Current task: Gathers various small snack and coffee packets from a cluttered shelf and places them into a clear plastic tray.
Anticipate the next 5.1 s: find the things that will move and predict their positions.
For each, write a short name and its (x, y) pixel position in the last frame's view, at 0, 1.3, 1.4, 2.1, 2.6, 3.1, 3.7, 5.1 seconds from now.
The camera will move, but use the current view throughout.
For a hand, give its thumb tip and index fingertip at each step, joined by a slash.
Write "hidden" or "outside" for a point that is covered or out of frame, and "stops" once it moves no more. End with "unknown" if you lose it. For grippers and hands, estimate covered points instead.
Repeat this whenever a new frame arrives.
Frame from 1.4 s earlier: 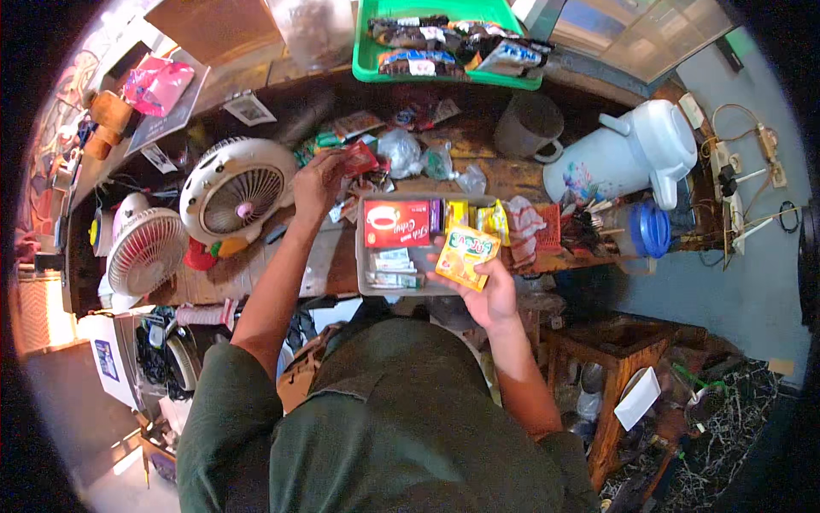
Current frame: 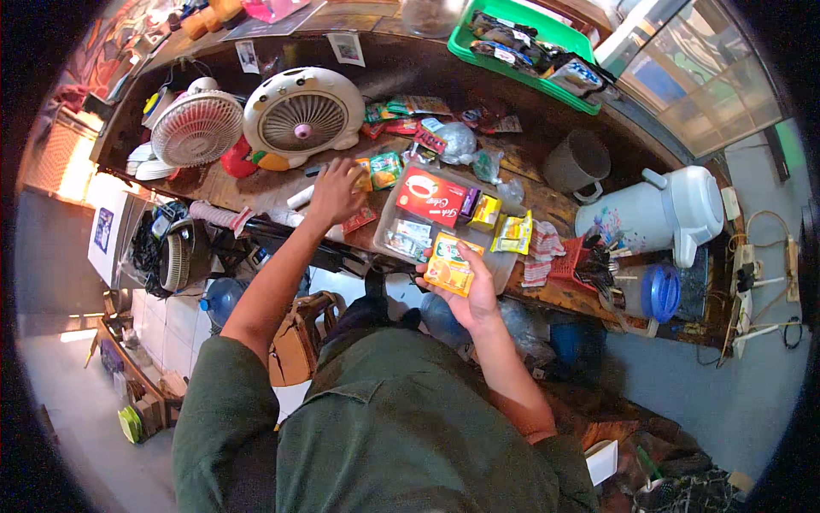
green drink sachet: (384, 169) (414, 246) (413, 243) (420, 248) (422, 277) (433, 290) (435, 272) (502, 247)
orange drink sachet: (363, 177) (362, 178) (364, 178) (374, 201) (412, 245) (440, 263) (451, 250) (526, 233)
red drink sachet: (359, 221) (359, 221) (359, 221) (359, 221) (359, 221) (359, 214) (352, 213) (501, 159)
left hand: (359, 198)/(364, 174) (358, 187)/(353, 160) (356, 186)/(353, 159) (358, 203)/(365, 190) (397, 242)/(399, 223) (364, 218)/(360, 200) (353, 215)/(351, 201) (397, 130)/(395, 124)
right hand: (464, 243)/(435, 244) (413, 228)/(394, 224) (414, 227)/(394, 223) (432, 220)/(407, 223) (439, 224)/(396, 224) (436, 261)/(417, 250) (435, 251)/(427, 242) (540, 224)/(527, 210)

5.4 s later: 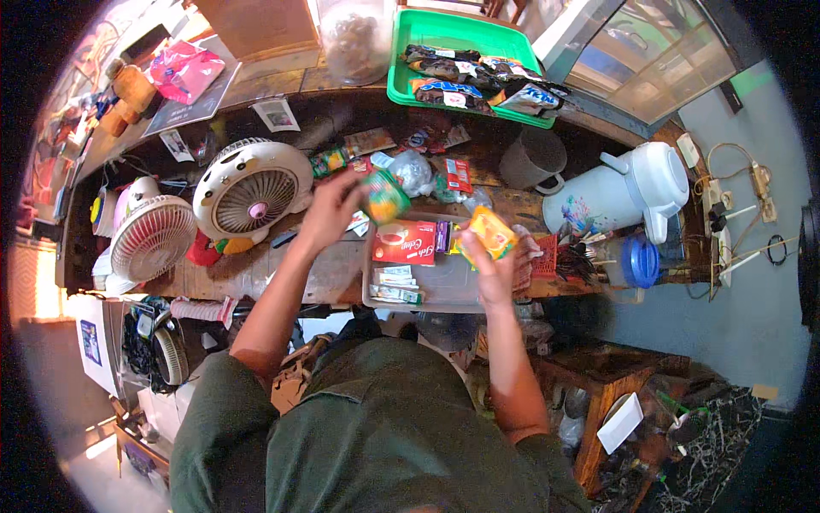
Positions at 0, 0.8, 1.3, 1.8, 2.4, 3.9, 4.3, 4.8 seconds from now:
orange drink sachet: (489, 236) (488, 256) (472, 265) (480, 299) (510, 309) (480, 252) (479, 259) (478, 245)
green drink sachet: (383, 198) (442, 248) (432, 260) (425, 288) (447, 254) (490, 238) (490, 241) (490, 245)
green drink sachet: (329, 162) (338, 157) (426, 252) (422, 289) (445, 255) (489, 239) stops
left hand: (358, 186)/(358, 178) (342, 175)/(340, 159) (400, 272)/(441, 258) (427, 291)/(421, 260) (439, 251)/(437, 228) (478, 226)/(492, 227) (475, 242)/(494, 239) (478, 236)/(495, 235)
right hand: (465, 236)/(471, 219) (449, 259)/(456, 236) (444, 265)/(445, 245) (445, 289)/(446, 270) (495, 300)/(493, 280) (470, 255)/(480, 263) (468, 255)/(481, 265) (452, 275)/(472, 267)

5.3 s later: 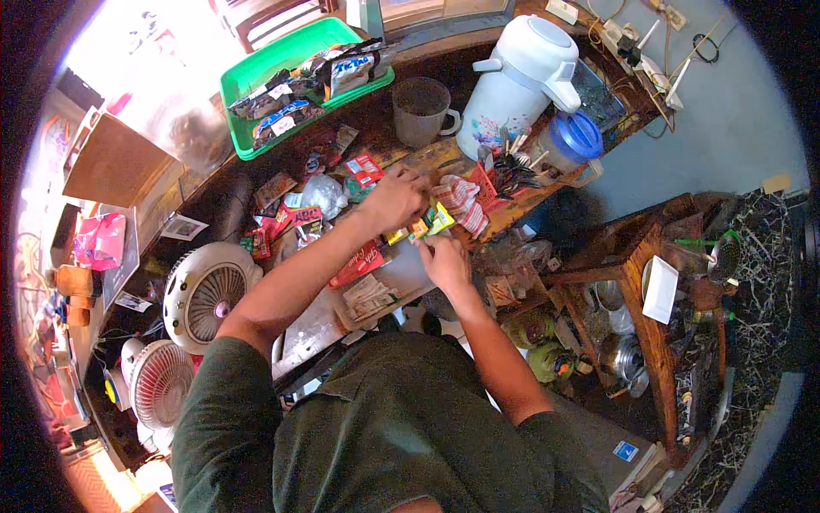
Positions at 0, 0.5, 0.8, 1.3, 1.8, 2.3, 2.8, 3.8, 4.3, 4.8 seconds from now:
knotted clear plastic bag: (323, 195) (323, 195) (323, 195) (323, 195) (323, 195) (323, 195) (337, 195) (259, 253) (278, 263) (310, 283)
red plastic pouch: (320, 156) (320, 156) (320, 156) (320, 156) (320, 156) (320, 156) (320, 156) (320, 156) (361, 137) (433, 219)
left hand: (409, 216)/(414, 203) (409, 212)/(420, 195) (412, 218)/(427, 193) (421, 252)/(421, 239) (360, 363)/(366, 339) (315, 271)/(306, 253) (331, 210)/(326, 179) (255, 254)/(250, 253) (262, 281)/(258, 279) (287, 291)/(281, 285)
right hand: (419, 243)/(424, 241) (408, 252)/(411, 235) (409, 257)/(416, 236) (442, 247)/(449, 247) (402, 275)/(414, 269) (392, 244)/(404, 244) (407, 232)/(417, 234) (347, 132)/(345, 118) (383, 146)/(388, 134) (460, 225)/(455, 207)

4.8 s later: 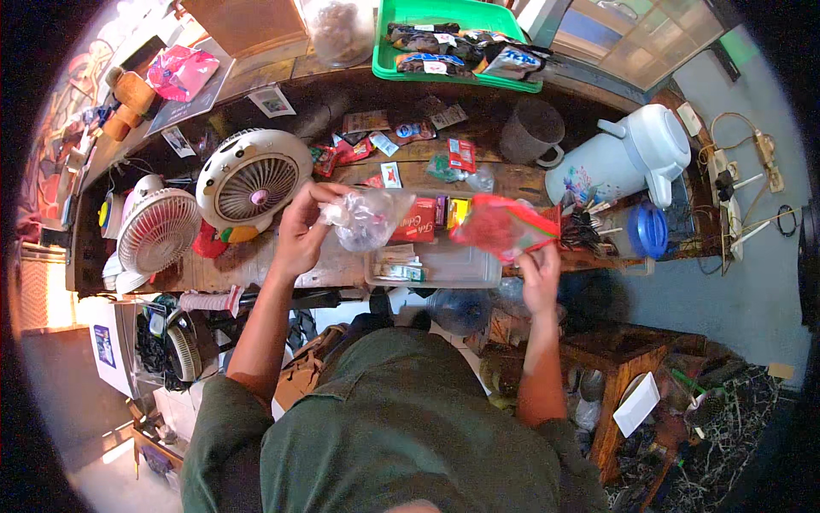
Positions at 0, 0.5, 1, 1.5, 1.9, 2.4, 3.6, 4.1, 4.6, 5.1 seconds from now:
knotted clear plastic bag: (365, 218) (399, 254) (399, 254) (402, 240) (398, 258) stops
red plastic pouch: (505, 227) (460, 252) (442, 251) (440, 252) (424, 251) (422, 258) (435, 254) (441, 255) (428, 255) (442, 256)
left hand: (339, 213)/(337, 204) (373, 244)/(385, 233) (382, 243)/(391, 236) (382, 230)/(381, 224) (376, 251)/(384, 232) (411, 275)/(408, 247) (392, 276)/(397, 243) (371, 270)/(368, 239) (385, 281)/(385, 255) (390, 285)/(391, 259)
right hand: (518, 247)/(522, 229) (477, 266)/(479, 246) (452, 264)/(456, 248) (442, 270)/(449, 256) (434, 275)/(440, 250) (422, 292)/(430, 267) (435, 308)/(438, 274) (453, 300)/(461, 257) (433, 310)/(433, 271) (464, 291)/(465, 269)

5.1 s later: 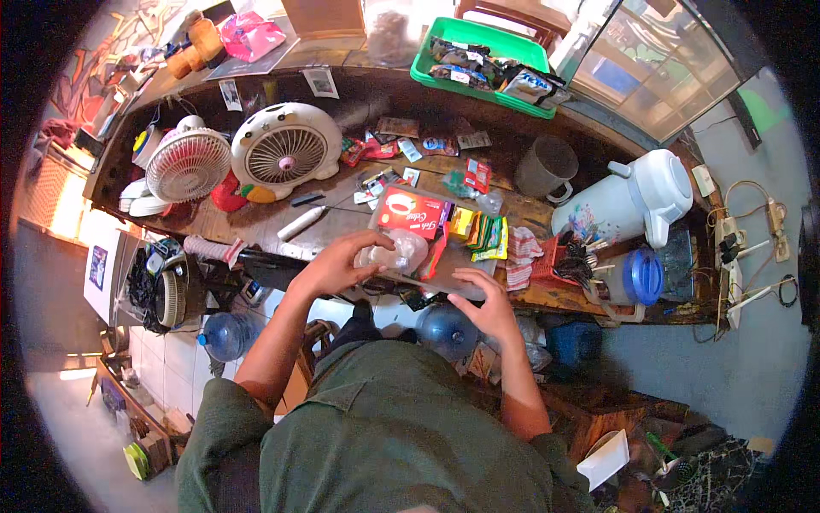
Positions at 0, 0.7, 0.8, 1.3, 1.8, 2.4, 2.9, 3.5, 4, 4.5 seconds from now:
cream and brown coffee packet: (397, 127) (397, 127) (397, 127) (397, 127) (397, 127) (403, 159) (439, 189) (518, 236) (501, 235) (502, 239)
left hand: (382, 270)/(389, 247) (349, 233)/(358, 217) (350, 228)/(358, 214) (386, 186)/(388, 167) (406, 168)/(397, 140) (384, 151)/(391, 139) (435, 177)/(445, 164) (430, 166)/(433, 151) (418, 166)/(416, 159) (420, 162)/(421, 155)
right hand: (451, 297)/(457, 277) (441, 237)/(451, 252) (440, 240)/(450, 261) (413, 307)/(440, 320) (448, 273)/(463, 277) (465, 216)/(473, 212) (439, 207)/(448, 192) (513, 237)/(514, 220) (496, 233)/(494, 222) (502, 233)/(497, 221)

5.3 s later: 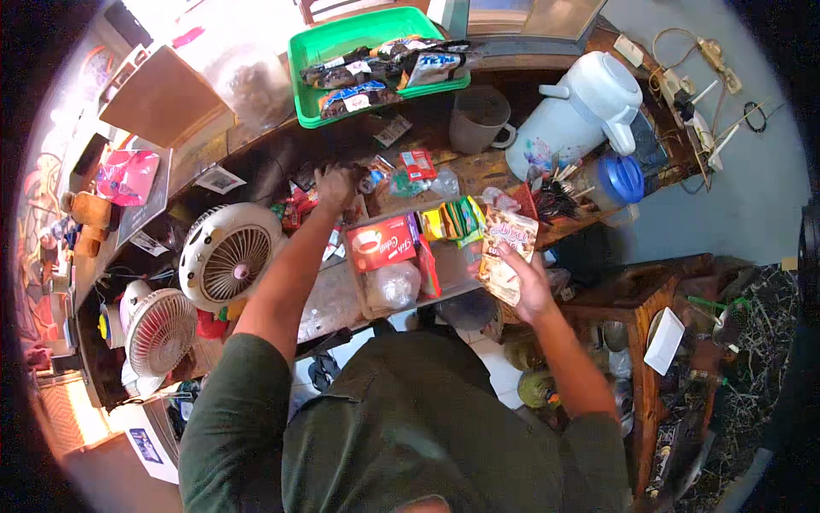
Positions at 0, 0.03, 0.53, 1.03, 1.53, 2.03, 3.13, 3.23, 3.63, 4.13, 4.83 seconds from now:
cream and brown coffee packet: (507, 254) (506, 255) (490, 241) (459, 214) (416, 266) (454, 243) (479, 269) (474, 270) (458, 259) (459, 245) (449, 248)
brown and blue sachet: (375, 176) (375, 176) (372, 171) (361, 209) (362, 252) (380, 226) (455, 243) (452, 242) (451, 240) (452, 245) hidden
left hand: (353, 188)/(346, 178) (353, 187)/(346, 177) (357, 178)/(351, 163) (356, 191)/(359, 183) (400, 223)/(395, 204) (396, 215)/(390, 201) (453, 233)/(455, 226) (447, 232)/(446, 224) (448, 237)/(440, 226) (452, 249)/(443, 232) (421, 244)/(417, 229)
right hand: (502, 243)/(486, 235) (502, 244)/(486, 235) (498, 227)/(469, 221) (468, 201)/(443, 194) (408, 256)/(394, 241) (446, 239)/(440, 221) (484, 264)/(487, 257) (475, 266)/(476, 257) (460, 258)/(458, 249) (455, 247)/(465, 234) (471, 256)/(484, 239)

